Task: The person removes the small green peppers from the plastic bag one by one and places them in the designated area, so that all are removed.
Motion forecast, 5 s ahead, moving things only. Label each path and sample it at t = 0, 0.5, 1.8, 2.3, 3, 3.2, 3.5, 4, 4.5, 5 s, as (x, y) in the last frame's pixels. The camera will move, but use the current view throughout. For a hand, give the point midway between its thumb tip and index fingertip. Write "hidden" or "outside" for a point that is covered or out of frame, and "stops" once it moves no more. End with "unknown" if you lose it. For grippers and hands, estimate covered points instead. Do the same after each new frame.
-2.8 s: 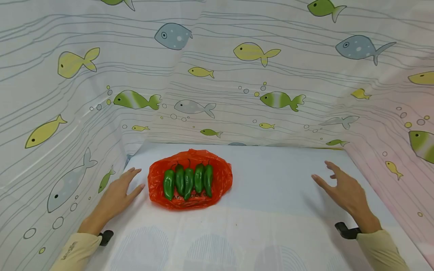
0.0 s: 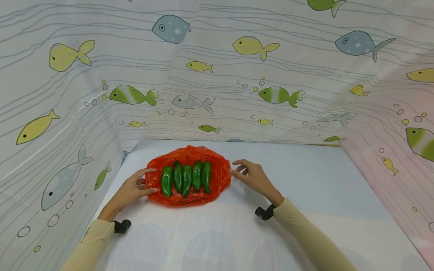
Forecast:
small green pepper: (206, 176) (206, 176) (206, 178) (205, 178) (205, 180) (205, 181) (205, 182) (212, 180) (218, 176) (224, 174)
right hand: (228, 169) (216, 167) (200, 164) (200, 167) (199, 168) (198, 167) (196, 169) (202, 167) (209, 162) (216, 160)

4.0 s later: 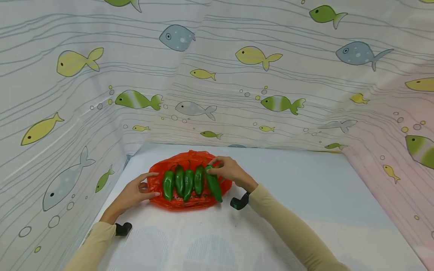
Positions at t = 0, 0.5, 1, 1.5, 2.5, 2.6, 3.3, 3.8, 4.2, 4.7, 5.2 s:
small green pepper: (214, 184) (220, 180) (225, 178) (230, 178) (242, 176) (243, 176) (250, 176) (252, 177) stops
right hand: (204, 170) (211, 165) (217, 164) (223, 163) (235, 162) (237, 162) (244, 162) (248, 163) stops

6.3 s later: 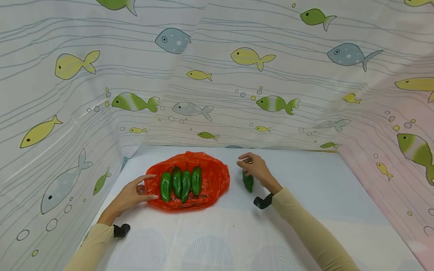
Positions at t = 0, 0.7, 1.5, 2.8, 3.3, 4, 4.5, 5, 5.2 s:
right hand: (234, 161) (221, 166) (203, 172) (192, 172) (190, 176) stops

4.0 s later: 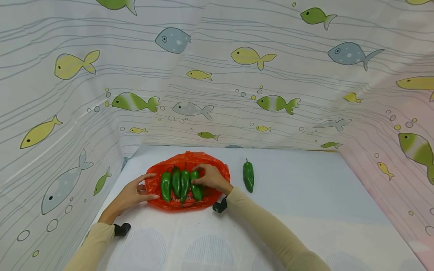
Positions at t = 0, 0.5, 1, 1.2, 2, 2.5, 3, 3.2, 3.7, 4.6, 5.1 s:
small green pepper: (197, 185) (196, 185) (198, 185) (200, 186) (209, 185) (216, 183) (224, 180) (227, 180) (233, 178) (245, 179) (250, 179)
right hand: (187, 177) (187, 176) (189, 176) (190, 176) (200, 174) (207, 172) (216, 170) (218, 169) (226, 167) (239, 168) (244, 168)

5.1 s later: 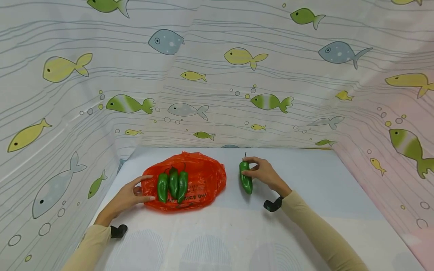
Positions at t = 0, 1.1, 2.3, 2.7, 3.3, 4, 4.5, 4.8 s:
small green pepper: (245, 178) (257, 179) (254, 177) stops
right hand: (239, 167) (253, 167) (251, 166) (252, 165) (253, 157) (238, 160) (226, 160) (219, 162)

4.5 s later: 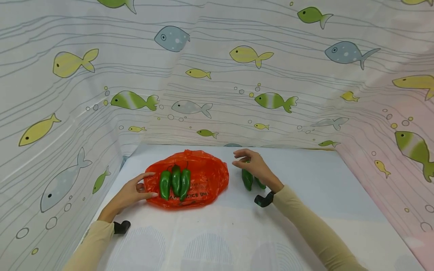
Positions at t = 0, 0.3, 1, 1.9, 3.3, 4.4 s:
right hand: (229, 159) (222, 160) (205, 165) (186, 173) (180, 173) (178, 174)

